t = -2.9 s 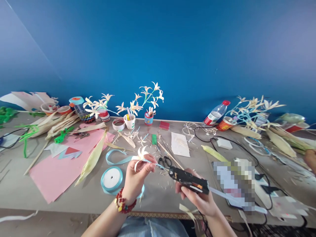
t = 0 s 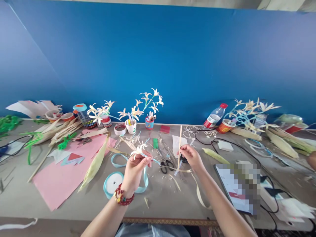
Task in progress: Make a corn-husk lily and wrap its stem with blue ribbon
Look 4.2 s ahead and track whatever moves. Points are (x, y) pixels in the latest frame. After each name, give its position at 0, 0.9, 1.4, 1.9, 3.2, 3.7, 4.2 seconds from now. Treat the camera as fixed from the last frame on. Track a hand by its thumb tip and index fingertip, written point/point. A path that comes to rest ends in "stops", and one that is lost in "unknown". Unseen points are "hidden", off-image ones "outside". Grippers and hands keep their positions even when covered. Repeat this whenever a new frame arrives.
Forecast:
corn-husk lily with blue stem: (139, 151) (138, 154) (137, 156) (136, 159) (136, 159) (136, 155) (143, 157)
wooden stick: (180, 147) (172, 169) (174, 167) (174, 167) (177, 172) (197, 158) (179, 160)
left hand: (150, 156)/(148, 160) (151, 159)/(150, 162) (151, 160)/(151, 161) (150, 163)/(151, 163) (148, 161)/(149, 161) (147, 158)/(147, 159) (156, 161)/(155, 164)
right hand: (181, 149)/(181, 151) (188, 173)/(178, 169) (191, 173)/(182, 168) (190, 174)/(180, 170) (183, 172)/(185, 184) (199, 167)/(196, 168) (169, 173)/(169, 170)

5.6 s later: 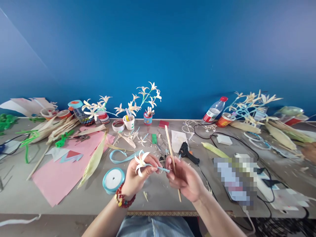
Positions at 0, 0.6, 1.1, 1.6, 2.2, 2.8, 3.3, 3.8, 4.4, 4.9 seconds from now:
corn-husk lily with blue stem: (142, 163) (144, 163) (146, 164) (142, 161) (145, 158) (147, 163) (144, 164) (133, 155) (139, 154) (143, 154)
wooden stick: (172, 160) (173, 158) (173, 157) (180, 155) (181, 155) (172, 158) (177, 160) (174, 153) (171, 148) (169, 147)
left hand: (155, 167)/(156, 168) (158, 168)/(158, 169) (159, 170)/(160, 172) (153, 167)/(155, 168) (156, 165)/(156, 168) (159, 167)/(159, 169) (156, 167)/(157, 168) (141, 161)/(139, 162) (142, 160)/(140, 162) (149, 160)/(148, 161)
right hand: (173, 159)/(170, 167) (169, 164)/(168, 169) (165, 166)/(170, 170) (173, 161)/(174, 169) (175, 157)/(175, 165) (166, 164)/(169, 169) (170, 161)/(173, 169) unknown

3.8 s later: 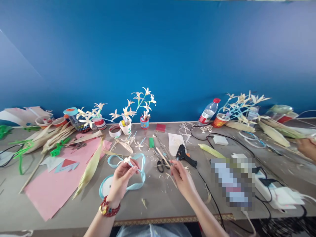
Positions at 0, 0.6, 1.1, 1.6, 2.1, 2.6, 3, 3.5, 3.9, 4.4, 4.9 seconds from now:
corn-husk lily with blue stem: (129, 161) (135, 160) (140, 159) (146, 167) (145, 168) (148, 139) (141, 135) (139, 139) stops
wooden stick: (170, 157) (168, 152) stops
left hand: (137, 167)/(135, 168) (138, 166)/(136, 168) (145, 166)/(145, 167) (148, 170)/(148, 172) (148, 173)/(149, 173) (142, 174)/(145, 175) (142, 175)/(144, 178) (141, 176)/(144, 180) (137, 176)/(142, 172) (126, 157)/(131, 152) (122, 152)/(125, 154)

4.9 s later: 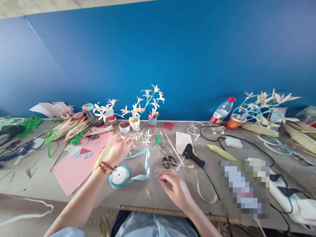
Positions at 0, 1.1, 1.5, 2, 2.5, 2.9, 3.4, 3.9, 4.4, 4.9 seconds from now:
wide dried corn husk piece: (130, 140) (161, 149) (153, 149) (157, 152) (154, 159) (153, 159) (154, 160) (156, 160) (154, 161) (121, 164)
left hand: (130, 145)/(133, 147) (160, 179)/(165, 164) (164, 192)/(171, 186) (150, 168)/(151, 162) (156, 164)/(153, 171) (155, 167)/(153, 174) (153, 169)/(151, 174) (152, 171)/(150, 175) (150, 171)/(148, 177) (124, 171)/(120, 178)
right hand: (161, 180)/(159, 184) (167, 159)/(169, 161) (158, 165)/(157, 169) (157, 168)/(160, 174) (159, 167)/(160, 176) (157, 170)/(159, 173) (159, 173)/(160, 174) (159, 173)/(161, 176) (158, 174)/(160, 177) (184, 156)/(186, 159)

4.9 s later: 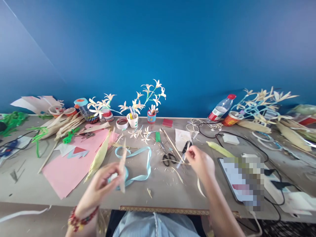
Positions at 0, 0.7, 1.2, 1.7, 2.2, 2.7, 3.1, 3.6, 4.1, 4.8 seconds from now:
wooden stick: (172, 145) (172, 145) (172, 145) (173, 146) (177, 138) (159, 163) (158, 163) (158, 169) (168, 167) (154, 171)
wide dried corn husk piece: (122, 166) (119, 150) stops
narrow corn husk strip: (187, 150) (172, 155) (170, 157) (164, 153) (159, 148) (173, 155) (173, 157) (157, 165) (163, 174) (157, 170)
left hand: (125, 172)/(121, 180) (165, 170)/(164, 168) (162, 171)/(161, 174) (156, 167)/(155, 171) (154, 166)/(154, 168) (160, 168)/(160, 170) (159, 169)/(160, 172) (158, 174)/(157, 179) (153, 174)/(151, 179) (154, 177)/(154, 182)
right hand: (186, 153)/(187, 157) (166, 165)/(167, 169) (165, 163)/(169, 169) (170, 157)/(170, 160) (181, 147)/(178, 142) (162, 169)/(162, 176) (162, 167)/(161, 177) (163, 170)/(165, 184) (173, 171)/(176, 185) (160, 173)/(163, 189)

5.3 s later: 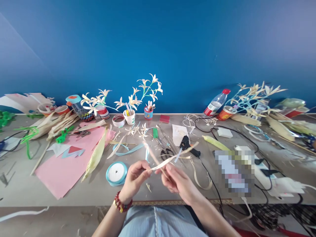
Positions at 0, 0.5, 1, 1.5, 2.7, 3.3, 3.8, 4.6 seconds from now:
wooden stick: (159, 165) (152, 170) (155, 173) (163, 173) (154, 173) (179, 170) (163, 161) (160, 169)
narrow corn husk strip: (170, 159) (156, 164) (156, 179) (158, 178) (159, 171) (166, 178) (148, 160) (155, 159)
left hand: (151, 170)/(149, 175) (153, 175)/(153, 180) (152, 179)/(152, 182) (146, 176)/(145, 180) (154, 179)/(154, 182) (147, 177)/(146, 181) (141, 169)/(141, 173) (153, 171)/(153, 170)
right hand: (166, 166)/(160, 177) (156, 171)/(159, 188) (160, 176)/(166, 194) (169, 176)/(175, 194) (159, 175)/(165, 192) (183, 175)/(193, 196) (166, 164)/(161, 155) (156, 171)/(156, 174)

